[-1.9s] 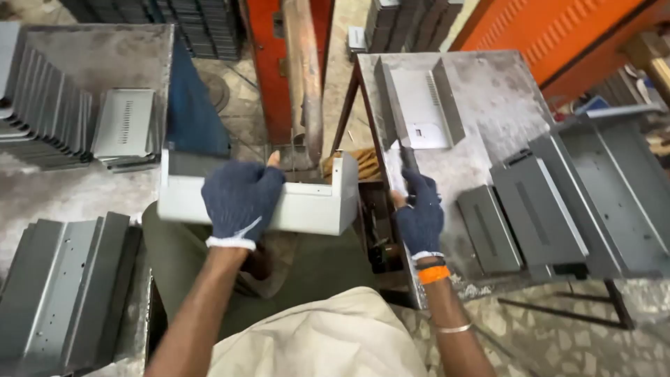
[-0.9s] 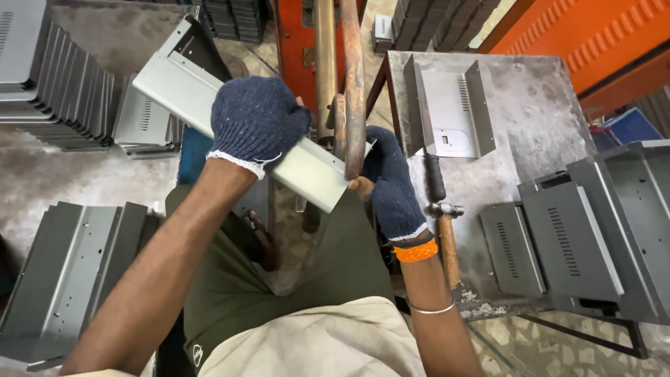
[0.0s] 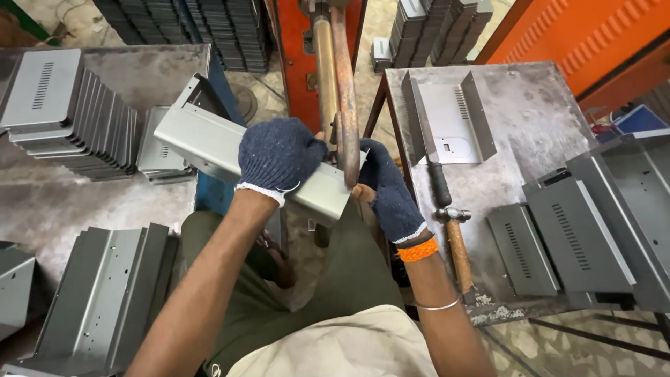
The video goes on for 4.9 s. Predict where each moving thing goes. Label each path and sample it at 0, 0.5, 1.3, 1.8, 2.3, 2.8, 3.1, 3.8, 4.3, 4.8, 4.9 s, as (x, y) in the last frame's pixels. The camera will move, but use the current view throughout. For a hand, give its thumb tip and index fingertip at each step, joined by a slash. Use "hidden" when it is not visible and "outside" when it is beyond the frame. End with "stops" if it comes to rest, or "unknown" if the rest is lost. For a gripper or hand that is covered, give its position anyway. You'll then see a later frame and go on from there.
grey sheet-metal chassis with vented end: (256, 157) (251, 160) (251, 161) (251, 161) (256, 163) (264, 144) (266, 139) (264, 241) (292, 280) (301, 271) (298, 271)
ball-peen hammer with wooden handle: (456, 247) (456, 247) (456, 247) (456, 247) (456, 247) (456, 247) (456, 247) (456, 247) (455, 254) (432, 322) (439, 319)
left hand: (316, 137)/(303, 148) (307, 134)/(299, 143) (306, 138)/(299, 146) (314, 141)/(304, 143) (317, 151)/(308, 152) (325, 130)/(316, 124) (329, 136)/(320, 130) (321, 193)/(306, 210) (326, 225)/(321, 246) (324, 218)/(321, 238) (325, 218)/(321, 233)
right hand: (346, 183)/(351, 142) (342, 186)/(353, 143) (341, 190)/(351, 145) (341, 190)/(353, 144) (338, 198)/(352, 150) (367, 151)/(364, 136) (367, 156)/(366, 142) (365, 245)/(361, 190) (447, 252)/(461, 252) (429, 316)/(423, 327) (435, 310)/(429, 324)

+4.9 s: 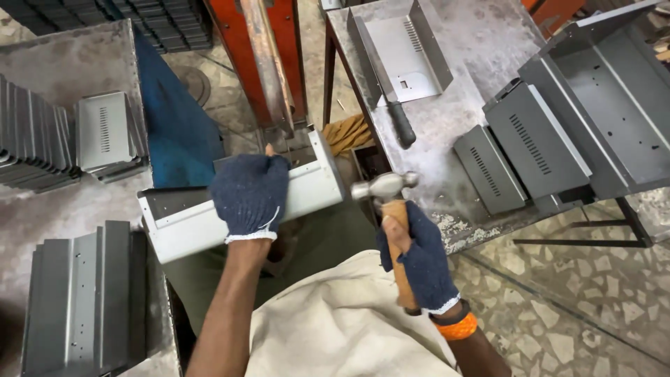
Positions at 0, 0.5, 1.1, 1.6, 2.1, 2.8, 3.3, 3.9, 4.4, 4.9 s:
grey sheet-metal chassis with vented end: (241, 201) (251, 201) (581, 159) outside (551, 80) stops
ball-peen hammer with wooden handle: (395, 225) (411, 177) hidden hidden hidden (412, 175) stops
grey sheet-metal chassis with holes: (80, 298) (80, 298) (80, 298) (80, 298) (80, 298) (43, 302) (53, 104) (183, 113) outside outside
small grey vented plate: (104, 130) (104, 130) (104, 130) (104, 130) (104, 130) (104, 130) (111, 117) (123, 98) (74, 222) (179, 172)
left hand: (270, 154)/(270, 171) (287, 157)/(284, 182) (600, 250)/(614, 200) (492, 177)/(497, 158) (358, 143)/(357, 140) (100, 279)/(61, 269) (62, 143)/outside (105, 112)/(104, 117) (61, 223)/(104, 193) (183, 172)/(213, 151)
right hand: (387, 215)/(384, 231) (410, 188)/(410, 158) outside (626, 65)/(650, 74) (378, 141)/(381, 133) (149, 237)/(158, 225) (151, 160)/(165, 123) (216, 157)/(237, 131) (134, 166)/(172, 123) (471, 62)/(477, 36)

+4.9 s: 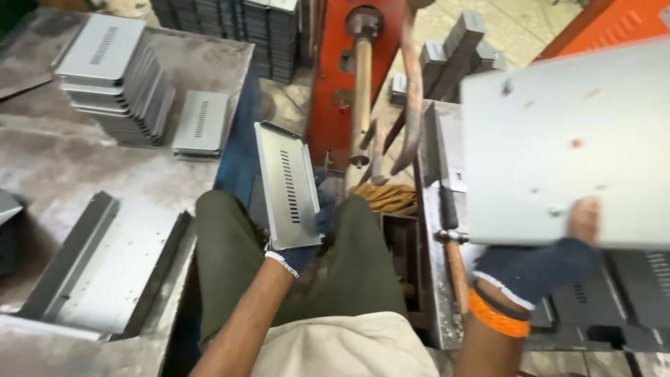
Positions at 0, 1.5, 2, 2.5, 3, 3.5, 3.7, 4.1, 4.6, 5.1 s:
grey sheet-metal chassis with holes: (571, 147) (458, 154) (452, 129) (457, 122) (447, 144) (456, 136) (454, 137) (453, 139) (454, 133) (450, 131)
small grey vented plate: (288, 186) (365, 181) (368, 154) (371, 151) (388, 179) (405, 208) (404, 206) (413, 214) stops
left hand: (290, 188)/(321, 181) (395, 244)/(358, 164) (391, 212)/(351, 142) (390, 209)/(355, 139) (347, 195)/(337, 156) (366, 163)/(364, 138) (369, 160)/(366, 133) (371, 166)/(386, 151) (377, 163)/(390, 152) (379, 161)/(390, 152)
right hand: (586, 209)/(592, 189) (428, 215)/(418, 196) (436, 170)/(436, 162) (430, 180)/(422, 170) (440, 199)/(441, 185) (469, 180)/(461, 178) (465, 175)/(450, 174) (472, 184)/(457, 178) (475, 192)/(465, 189) (482, 200)/(479, 186)

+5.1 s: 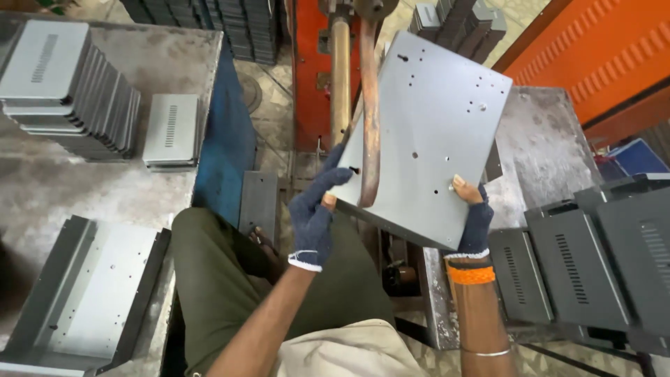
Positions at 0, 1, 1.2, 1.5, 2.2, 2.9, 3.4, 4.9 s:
grey sheet-metal chassis with holes: (421, 138) (419, 137) (422, 135) (424, 142) (423, 140) (361, 113) (349, 119) (437, 190)
small grey vented plate: (389, 226) (385, 223) (390, 225) (395, 230) (417, 225) (335, 201) (320, 199) (343, 206)
left hand: (341, 183)/(354, 169) (334, 176)/(348, 161) (334, 180)/(348, 165) (339, 196)/(352, 178) (370, 218)/(334, 164) (285, 190)/(275, 166) (276, 177)/(267, 156) (361, 216)/(350, 160)
right hand: (470, 194)/(465, 179) (453, 180)/(455, 170) (461, 182)/(457, 178) (461, 182)/(459, 174) (473, 170)/(461, 166) (407, 163)/(402, 147) (403, 155)/(407, 137) (404, 168)/(420, 184)

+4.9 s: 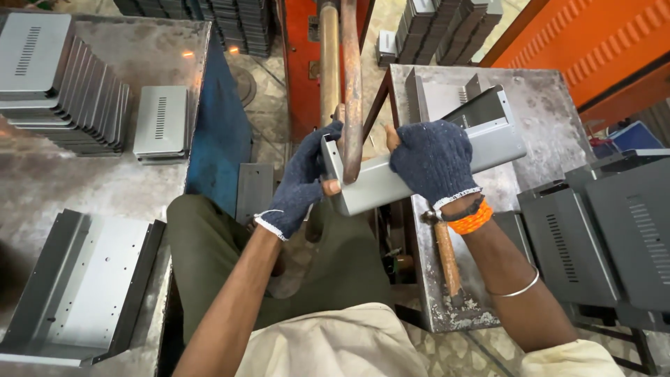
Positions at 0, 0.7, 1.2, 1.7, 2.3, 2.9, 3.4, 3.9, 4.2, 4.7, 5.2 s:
ball-peen hammer with wooden handle: (445, 253) (445, 253) (445, 253) (456, 275) (467, 297) (398, 363) (458, 355) (459, 256) stops
grey sheet-metal chassis with holes: (424, 157) (409, 152) (415, 161) (395, 271) (409, 263) (401, 265) (363, 277) (341, 282) (285, 223) (256, 131) (261, 130)
small grey vented plate: (330, 178) (327, 170) (330, 180) (396, 246) (414, 217) (416, 206) (406, 217) (407, 234) (377, 216) hidden hidden
left hand: (347, 185)/(335, 130) (340, 172)/(328, 123) (312, 147)/(333, 131) (315, 221)/(315, 240) (333, 218)/(335, 236) (335, 229)/(345, 243) (327, 221)/(332, 249) (326, 216)/(326, 244) (314, 171)/(304, 196) (315, 124)/(300, 128) (318, 127)/(304, 132)
right hand: (391, 138)/(407, 154) (387, 125)/(399, 140) (388, 133)/(402, 150) (437, 232)/(431, 239) (468, 271)/(466, 275) (377, 345)/(392, 333) (434, 341)/(435, 343) (453, 262)/(462, 237) (405, 212)/(420, 183) (343, 184)/(366, 121) (353, 184)/(370, 133)

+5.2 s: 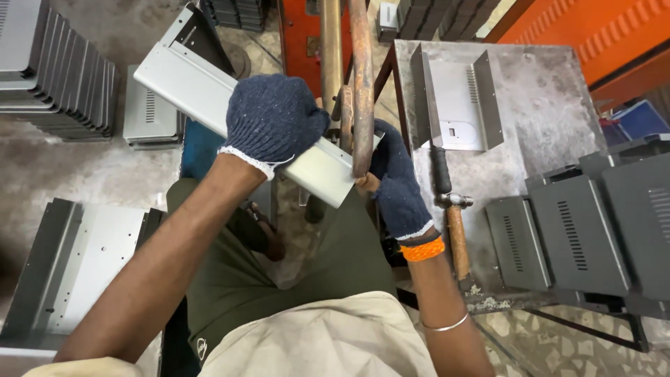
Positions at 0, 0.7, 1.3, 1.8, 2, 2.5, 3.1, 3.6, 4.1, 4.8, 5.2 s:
grey sheet-metal chassis with holes: (251, 120) (250, 123) (257, 133) (258, 229) (309, 299) outside outside hidden hidden hidden hidden
grey sheet-metal chassis with holes: (75, 272) (75, 272) (75, 272) (75, 272) (75, 272) (75, 272) (75, 272) (75, 272) (69, 263) (235, 140) (246, 138)
left hand: (314, 113)/(299, 119) (320, 105)/(306, 105) (320, 122)/(308, 117) (316, 164)/(298, 182) (356, 213)/(325, 247) outside (491, 313)/(483, 311) (186, 214)/(183, 199) (100, 270)/(95, 255) (121, 118)/(101, 120) (149, 104)/(124, 117)
right hand: (352, 175)/(370, 120) (380, 119)/(363, 106) (390, 149)/(367, 128) (366, 230)/(381, 158) (446, 251)/(403, 179) (611, 254)/(552, 269) (502, 239)/(498, 237) (266, 245)/(275, 235) (157, 269)/(141, 232) (230, 170)/(267, 145) (247, 166)/(276, 146)

